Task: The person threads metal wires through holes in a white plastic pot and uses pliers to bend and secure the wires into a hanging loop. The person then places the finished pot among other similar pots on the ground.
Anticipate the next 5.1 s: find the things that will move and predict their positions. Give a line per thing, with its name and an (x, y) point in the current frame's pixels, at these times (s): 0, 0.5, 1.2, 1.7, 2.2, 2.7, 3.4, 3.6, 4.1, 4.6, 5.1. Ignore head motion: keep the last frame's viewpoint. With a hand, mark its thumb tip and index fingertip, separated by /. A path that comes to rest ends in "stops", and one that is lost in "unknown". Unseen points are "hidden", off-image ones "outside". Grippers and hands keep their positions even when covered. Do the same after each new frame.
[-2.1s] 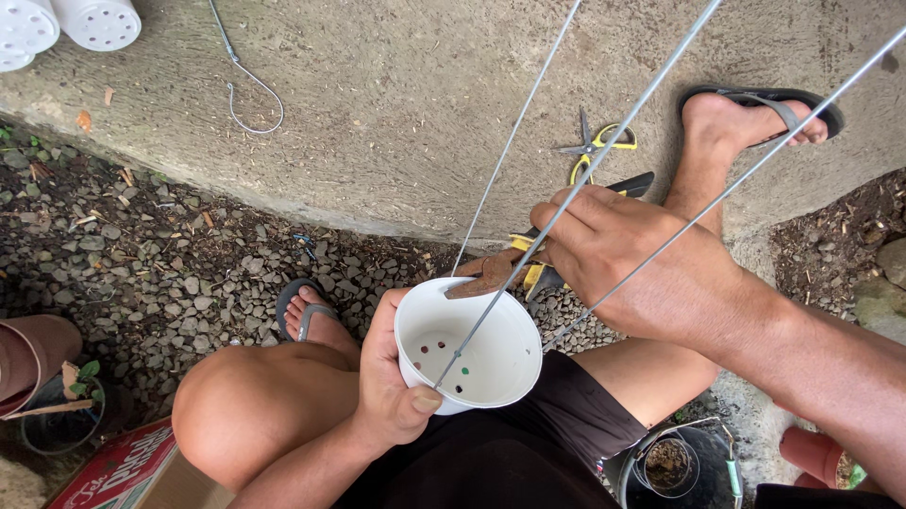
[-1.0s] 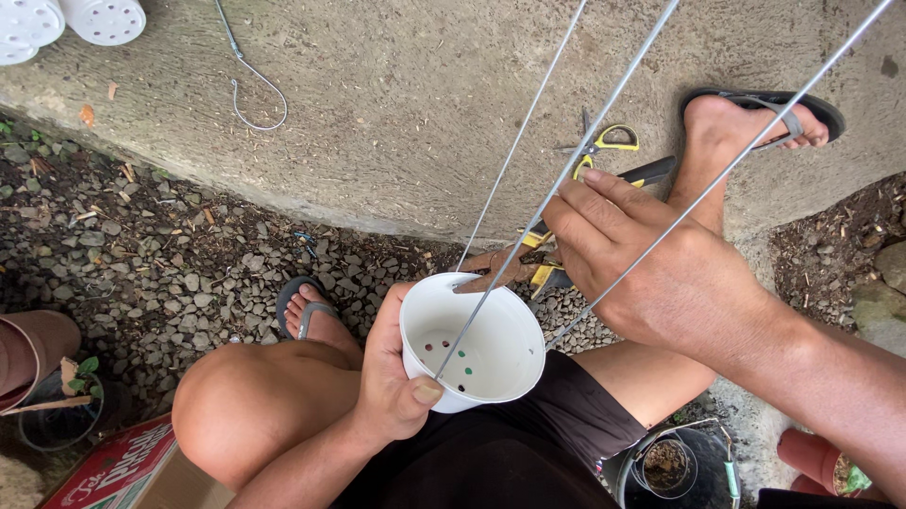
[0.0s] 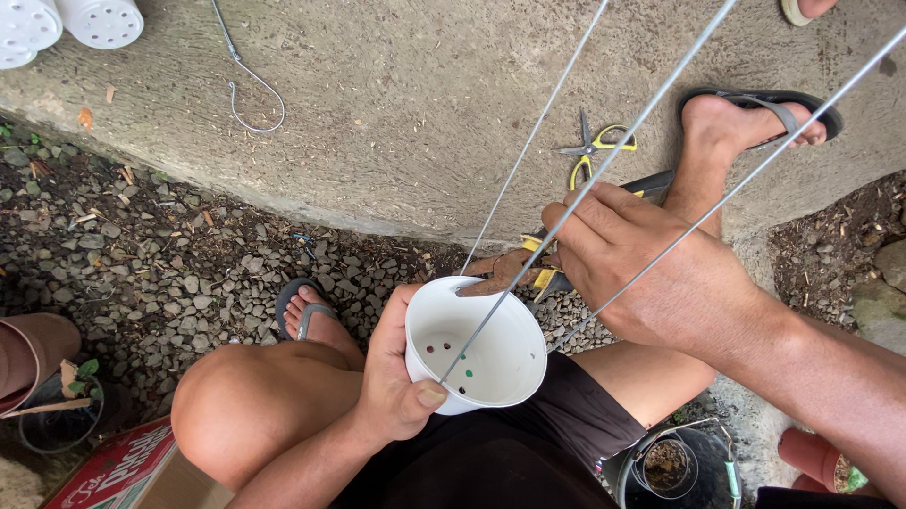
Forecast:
white plastic pot with hanging wires: (476, 345) (473, 346) (471, 345) (470, 340) (469, 341) (470, 349) (459, 322) (448, 302) (444, 273) (413, 249) (413, 250)
rusty pliers with yellow and black handles: (537, 262) (534, 260) (534, 258) (530, 256) (531, 256) (535, 262) (556, 230) (549, 213) (509, 205) (507, 250) (516, 295)
left hand: (437, 393)/(451, 300) (436, 399)/(446, 307) (431, 394)/(446, 302) (428, 390)/(445, 299) (427, 393)/(445, 305) (426, 401)/(446, 315) (410, 373)/(429, 282) (403, 353)/(418, 263) (393, 326)/(395, 218) (420, 304)/(326, 200) (459, 324)/(347, 198)
right hand: (582, 254)/(595, 240) (582, 268)/(573, 238) (588, 266)/(573, 243) (576, 263)/(569, 235) (577, 256)/(576, 233) (580, 273)/(574, 251) (583, 261)/(552, 233) (527, 254)/(504, 242) (501, 245)/(458, 215) (463, 255)/(455, 220) (452, 308)/(494, 236)

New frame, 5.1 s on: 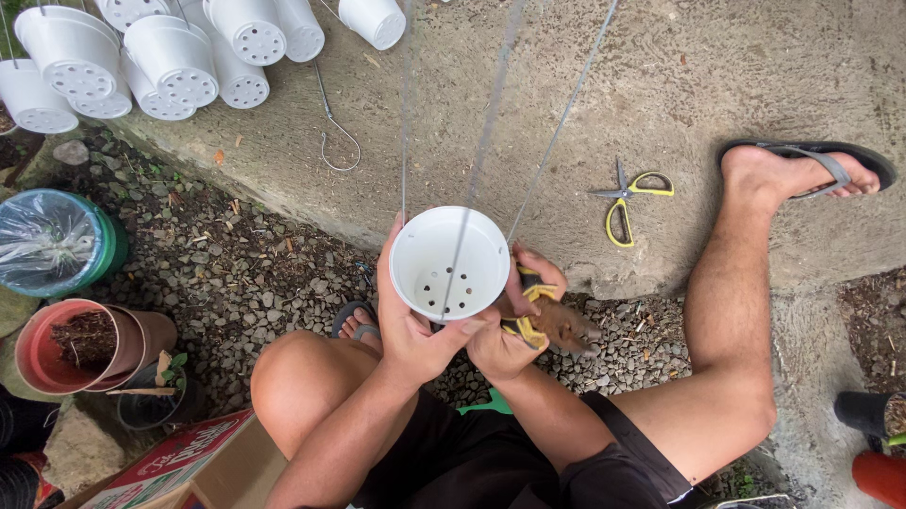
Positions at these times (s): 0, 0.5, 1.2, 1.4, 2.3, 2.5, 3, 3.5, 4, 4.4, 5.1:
white plastic pot with hanging wires: (449, 264) (439, 271) (445, 286) (456, 283) (474, 326) (486, 341) (483, 339) (489, 346) (496, 347) stops
rusty pliers with yellow and black handles: (537, 311) (535, 343) (543, 343) (543, 341) (579, 222) (517, 216) (505, 218) (495, 225) (579, 246) (562, 264) (555, 269)
left hand: (481, 327)/(400, 221) (465, 328)/(414, 228) (395, 333)/(417, 257) (403, 329)/(426, 248) (406, 357)/(456, 272) (419, 370)/(469, 290) (419, 362)/(469, 293) (426, 356)/(479, 310) (424, 347)/(480, 313) (429, 361)/(482, 298) (434, 358)/(483, 297)
right hand: (478, 316)/(521, 260) (473, 332)/(497, 280) (477, 342)/(522, 287) (482, 340)/(514, 290) (528, 265)/(522, 244) (491, 279)/(491, 259) (479, 271)/(487, 262) (479, 279)/(487, 269) (617, 270)/(579, 240) (613, 261)/(600, 227) (603, 277)/(582, 230)

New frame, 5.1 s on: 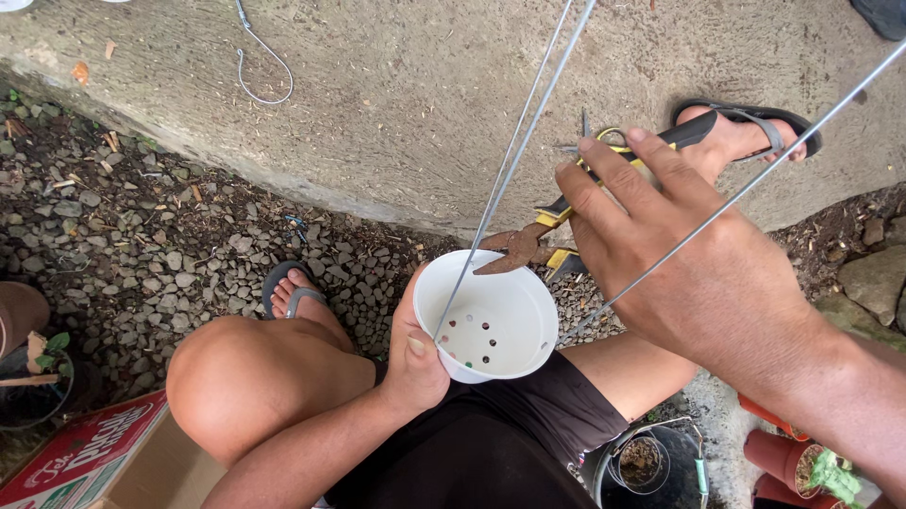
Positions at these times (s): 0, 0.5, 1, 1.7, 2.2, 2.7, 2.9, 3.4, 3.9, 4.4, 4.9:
left hand: (419, 343)/(458, 264) (417, 343)/(458, 267) (415, 344)/(453, 266) (412, 340)/(450, 264) (412, 342)/(452, 267) (412, 349)/(453, 272) (413, 355)/(456, 278) (414, 365)/(454, 275) (422, 373)/(453, 279) (422, 375)/(458, 281) (412, 374)/(449, 273)
right hand: (609, 249)/(588, 195) (605, 251)/(590, 208) (587, 249)/(589, 213) (584, 245)/(582, 201) (590, 244)/(589, 206) (589, 245)/(593, 217) (585, 248)/(595, 228) (594, 245)/(606, 228) (589, 243)/(590, 216) (592, 244)/(609, 229) (589, 250)/(576, 225)

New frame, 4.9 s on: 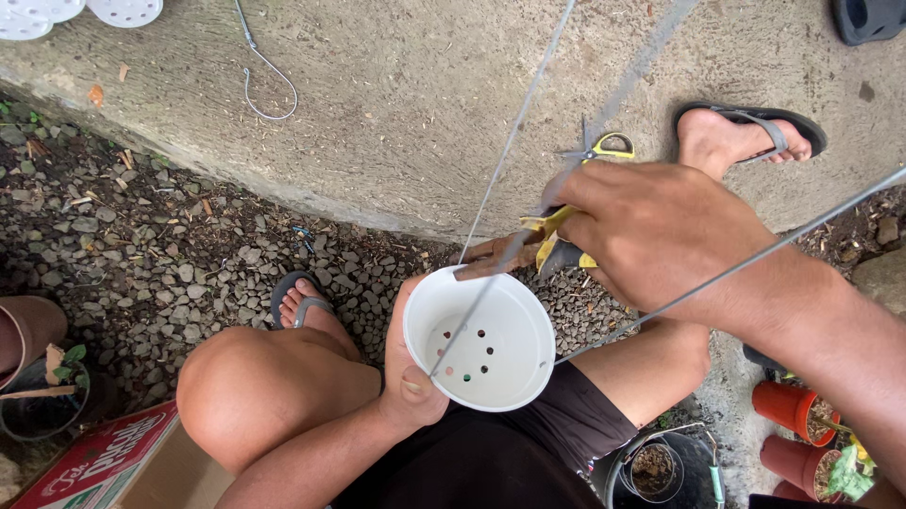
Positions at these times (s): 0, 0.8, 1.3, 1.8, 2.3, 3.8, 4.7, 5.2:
white plastic pot with hanging wires: (478, 338) (481, 337) (487, 344) (489, 334) (484, 334) (499, 343) (501, 348) (503, 352)
rusty pliers with yellow and black handles: (544, 242) (542, 237) (552, 246) (558, 242) (578, 222) (568, 252) (574, 258) (577, 264)
left hand: (411, 381)/(449, 280) (416, 383)/(457, 285) (426, 384)/(464, 295) (420, 370)/(465, 288) (408, 361)/(466, 282) (434, 361)/(484, 296) (446, 366)/(486, 304) (450, 371)/(488, 311)
right hand: (585, 255)/(573, 230) (585, 242)/(598, 205) (611, 253)/(598, 224) (617, 258)/(602, 238) (585, 257)/(566, 235) (635, 270)/(615, 251) (638, 272)/(620, 252) (640, 279)/(634, 266)

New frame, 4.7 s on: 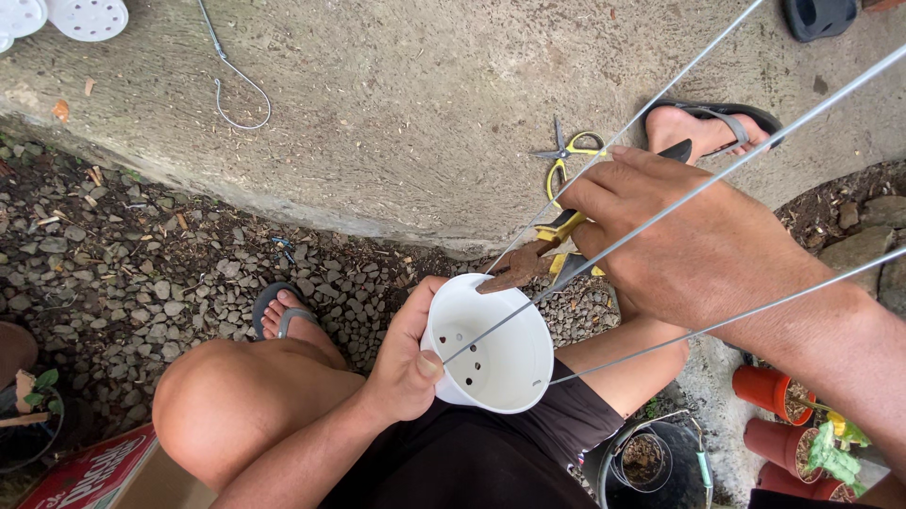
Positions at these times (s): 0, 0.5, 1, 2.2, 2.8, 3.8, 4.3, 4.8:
white plastic pot with hanging wires: (486, 342) (488, 346) (492, 352) (480, 321) (453, 258) (421, 257) (455, 290) (479, 267)
rusty pliers with yellow and black handles: (552, 249) (555, 255) (570, 265) (581, 229) (525, 194) (511, 245) (564, 263) (561, 253)
left hand: (431, 361)/(470, 301) (436, 366)/(471, 307) (441, 362)/(478, 316) (417, 335)/(461, 277) (412, 280)/(395, 204) (481, 318)/(362, 209) (483, 334)/(430, 221) (525, 329)/(466, 210)
right hand: (614, 259)/(596, 240) (616, 266)/(610, 253) (631, 281)/(629, 265) (563, 252)/(546, 232) (520, 213)/(465, 196) (493, 256)/(464, 227) (535, 288)/(510, 248) (529, 268)/(508, 245)

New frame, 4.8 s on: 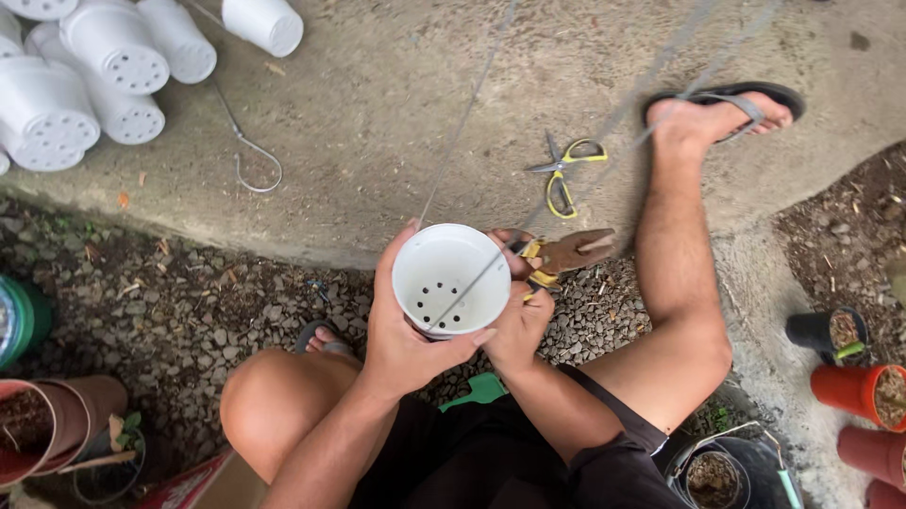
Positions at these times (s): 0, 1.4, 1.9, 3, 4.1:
white plastic pot with hanging wires: (452, 281) (437, 314) (445, 322) (446, 330) (449, 342)
rusty pliers with yellow and black handles: (544, 259) (560, 235) (508, 235) (512, 254) (510, 262)
left hand: (488, 336)/(417, 228) (473, 380)/(424, 271) (477, 388)/(433, 274) (473, 400)/(448, 281) (476, 413)/(446, 291)
right hand: (511, 278)/(491, 258) (536, 259)/(527, 239) (544, 230)/(530, 205) (559, 254)/(532, 214) (545, 258)/(533, 217)

